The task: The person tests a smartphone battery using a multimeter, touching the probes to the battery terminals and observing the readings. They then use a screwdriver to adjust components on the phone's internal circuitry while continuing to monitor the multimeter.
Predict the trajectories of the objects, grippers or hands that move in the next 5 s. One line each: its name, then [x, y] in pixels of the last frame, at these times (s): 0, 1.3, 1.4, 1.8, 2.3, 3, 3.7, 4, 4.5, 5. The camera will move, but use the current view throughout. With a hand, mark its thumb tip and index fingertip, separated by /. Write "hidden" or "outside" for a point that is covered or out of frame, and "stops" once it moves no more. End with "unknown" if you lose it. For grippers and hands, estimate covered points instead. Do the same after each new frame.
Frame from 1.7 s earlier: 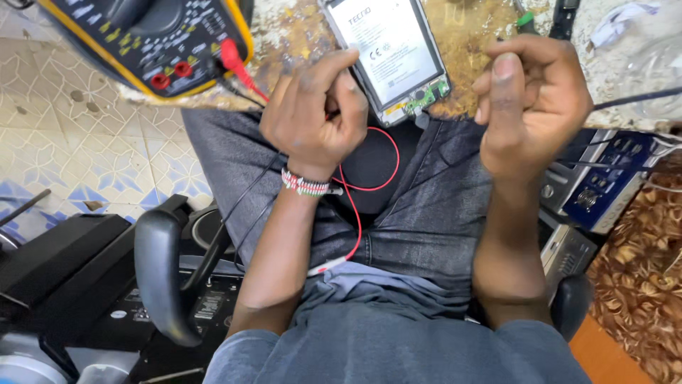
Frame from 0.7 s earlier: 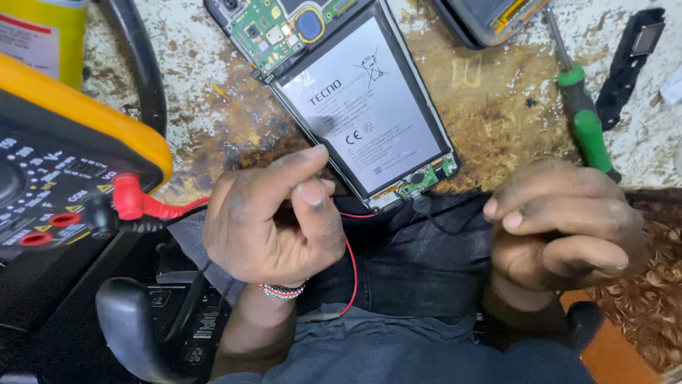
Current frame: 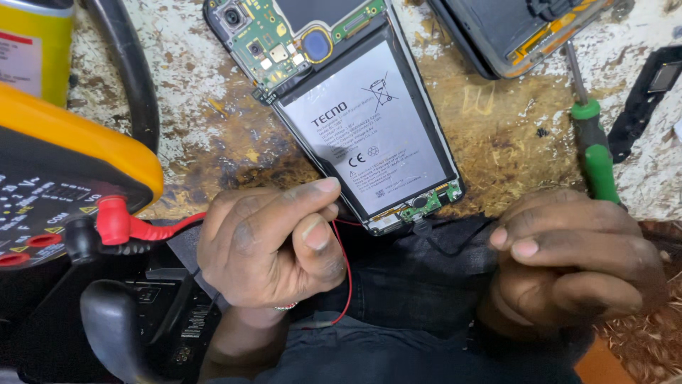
grey multimeter probe with red tip and lead: [311, 324] [311, 324] [311, 324] [311, 324] [311, 324] [311, 324] [311, 324] [305, 315] [293, 298] [562, 377]
grey multimeter probe with black tip and lead: [288, 334] [288, 334] [288, 334] [288, 334] [288, 334] [288, 334] [282, 282] outside outside outside
left hand: [314, 222]/[321, 184] [317, 217]/[320, 184] [317, 217]/[320, 184] [317, 218]/[322, 184] [317, 216]/[326, 179] outside/[225, 353] [243, 362]/[224, 356] outside/[279, 327] outside [325, 346]/[300, 334]
right hand: [621, 296]/[530, 254] [601, 282]/[520, 247] [602, 282]/[524, 248] [597, 279]/[517, 244] [589, 277]/[517, 243] outside/[474, 349] [304, 266]/[305, 252] [273, 347]/[285, 339] [305, 319]/[291, 303] outside

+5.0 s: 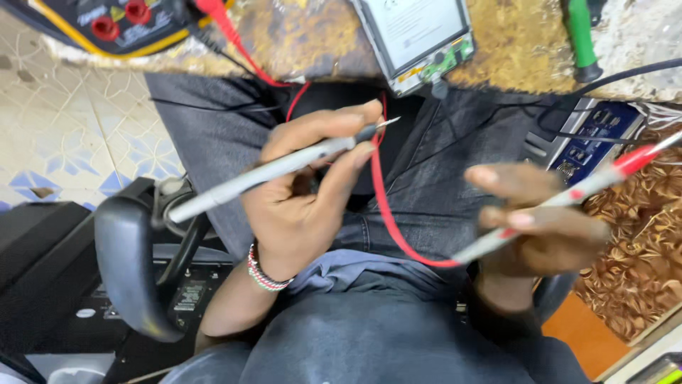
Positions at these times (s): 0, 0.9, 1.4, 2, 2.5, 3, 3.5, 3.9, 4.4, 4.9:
grey multimeter probe with red tip and lead: [563, 201] [581, 100] [574, 103] [582, 91] [582, 89] [579, 90] stops
grey multimeter probe with black tip and lead: [275, 171] [342, 116] [335, 116] [318, 121] [341, 115] [339, 115] [342, 120] [353, 116] stops
left hand: [368, 149]/[351, 124] [405, 92]/[398, 86] [398, 91]/[385, 89] [389, 94]/[375, 93] [400, 93]/[389, 90] [402, 91]/[389, 86] [409, 106]/[400, 106] [406, 102]/[407, 101] [406, 103]/[411, 97] [407, 102]/[410, 96]
right hand: [492, 218]/[509, 212] [521, 69]/[495, 64] [521, 72]/[499, 71] [536, 62]/[508, 64] [539, 58]/[505, 69] [533, 60]/[501, 66] [528, 65]/[497, 66] [527, 64]/[499, 66] [520, 65]/[492, 64] [512, 61]/[485, 62]

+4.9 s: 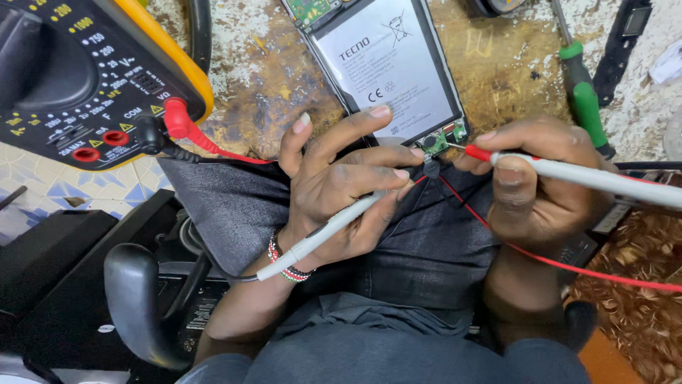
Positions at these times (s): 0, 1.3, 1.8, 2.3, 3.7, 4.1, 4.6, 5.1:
grey multimeter probe with red tip and lead: [584, 177] [586, 193] [625, 199] [624, 200] [631, 208] [639, 211] outside [357, 315]
grey multimeter probe with black tip and lead: [327, 230] [334, 216] [327, 223] [328, 222] [326, 223] [326, 221] [317, 223] [291, 252]
left hand: [398, 181]/[400, 178] [397, 181]/[400, 178] [398, 180]/[398, 177] [398, 179]/[399, 176] [396, 178]/[397, 175] [399, 178]/[397, 176] [403, 188]/[392, 187] [366, 248]/[352, 228]
right hand: [508, 157]/[484, 137] [506, 156]/[482, 143] [509, 158]/[483, 138] [507, 157]/[476, 144] [502, 160]/[477, 142] [506, 160]/[478, 143] [554, 180]/[520, 154] [357, 270]/[352, 260]

